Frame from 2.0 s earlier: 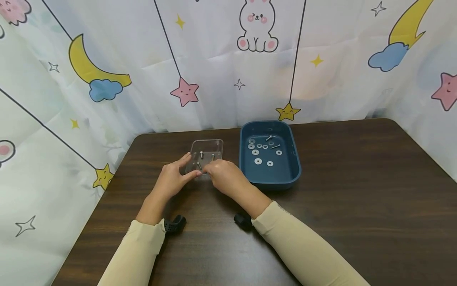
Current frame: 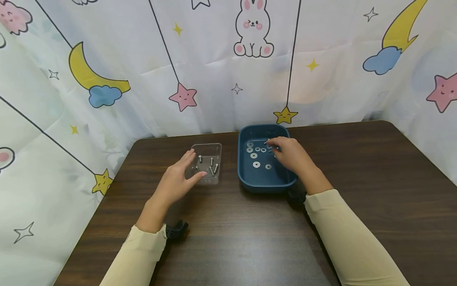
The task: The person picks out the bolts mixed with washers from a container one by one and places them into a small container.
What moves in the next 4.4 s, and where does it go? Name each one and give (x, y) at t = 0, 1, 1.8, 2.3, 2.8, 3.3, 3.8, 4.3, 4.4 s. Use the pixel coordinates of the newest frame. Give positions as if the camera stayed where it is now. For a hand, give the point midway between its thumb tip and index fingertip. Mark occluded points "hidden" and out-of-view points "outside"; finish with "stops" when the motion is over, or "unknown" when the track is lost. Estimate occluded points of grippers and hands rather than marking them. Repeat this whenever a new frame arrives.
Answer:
silver bolt: hidden hidden hidden hidden hidden (263, 149) (262, 150) (249, 155) (248, 154)
left hand: (201, 163) (246, 173) unknown
right hand: (271, 147) (272, 152) (273, 161) (273, 162) (269, 158) (269, 151) (268, 153) (252, 158) (249, 158)

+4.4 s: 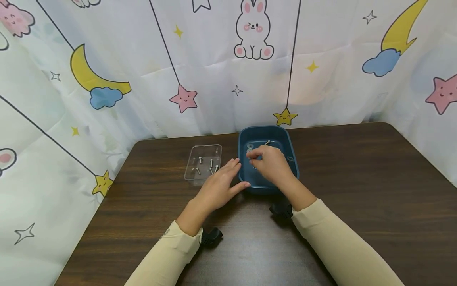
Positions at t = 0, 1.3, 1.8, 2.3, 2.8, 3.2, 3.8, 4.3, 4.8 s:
silver bolt: (248, 155) (244, 156) (240, 158) (216, 165) (204, 174) hidden hidden hidden hidden
right hand: (249, 159) (245, 158) (241, 160) (218, 167) (205, 174) stops

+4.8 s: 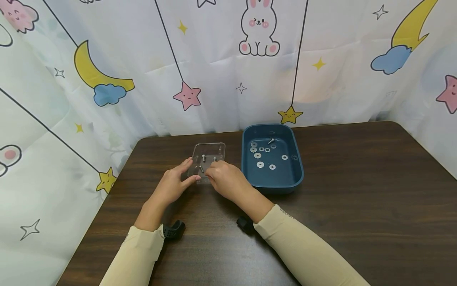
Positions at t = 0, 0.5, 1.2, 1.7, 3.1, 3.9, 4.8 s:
right hand: (208, 176) (208, 177) (222, 166) (266, 153) (265, 138) (270, 146) (266, 152)

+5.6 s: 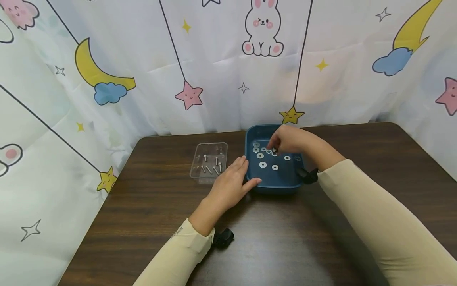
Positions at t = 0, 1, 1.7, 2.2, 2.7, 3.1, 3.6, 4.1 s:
silver bolt: (271, 150) (269, 162) (261, 164) (260, 163) (257, 155) (234, 154) (206, 169) (205, 169)
right hand: (274, 152) (269, 164) (262, 167) (262, 165) (258, 158) (236, 157) (208, 171) (208, 173)

